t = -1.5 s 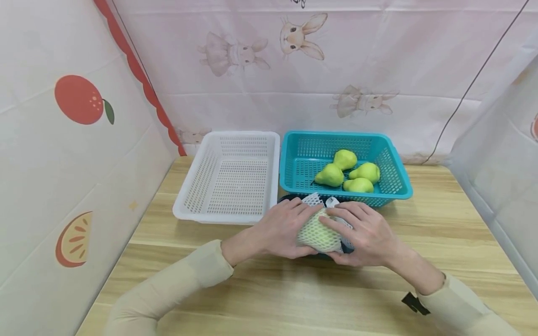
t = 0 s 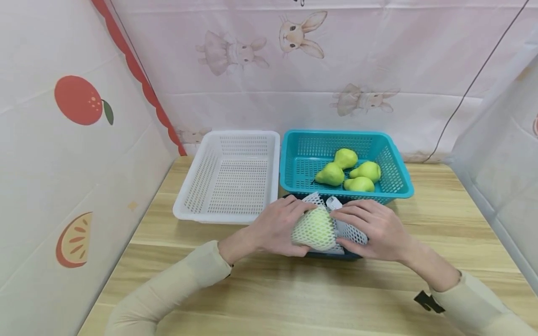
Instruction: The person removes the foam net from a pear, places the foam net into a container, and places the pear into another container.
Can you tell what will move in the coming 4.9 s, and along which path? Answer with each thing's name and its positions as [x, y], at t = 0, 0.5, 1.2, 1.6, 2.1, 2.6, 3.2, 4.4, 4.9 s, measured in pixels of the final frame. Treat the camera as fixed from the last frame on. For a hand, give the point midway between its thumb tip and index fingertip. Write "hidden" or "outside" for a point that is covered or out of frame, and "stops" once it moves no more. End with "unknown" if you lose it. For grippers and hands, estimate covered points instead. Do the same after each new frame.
green pear: [315, 229] [316, 228] [317, 228] [319, 228] [324, 226] [333, 221] [345, 216] [362, 208] [364, 196]
left hand: [310, 228] [310, 228] [310, 228] [311, 228] [311, 227] [308, 222] [307, 226] [304, 235] [294, 235]
right hand: [328, 228] [326, 229] [324, 227] [324, 227] [328, 225] [334, 222] [347, 216] [366, 208] [369, 197]

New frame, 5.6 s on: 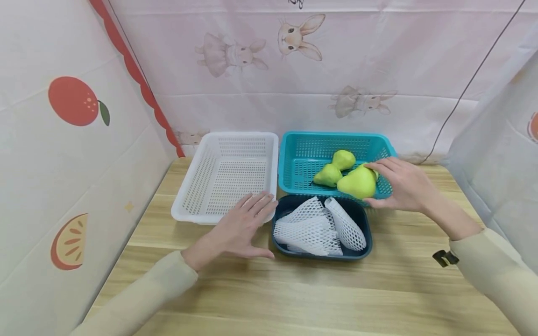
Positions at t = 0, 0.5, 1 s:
green pear: [358, 183] [354, 178] [350, 176]
right hand: [360, 183] [358, 178] [351, 175]

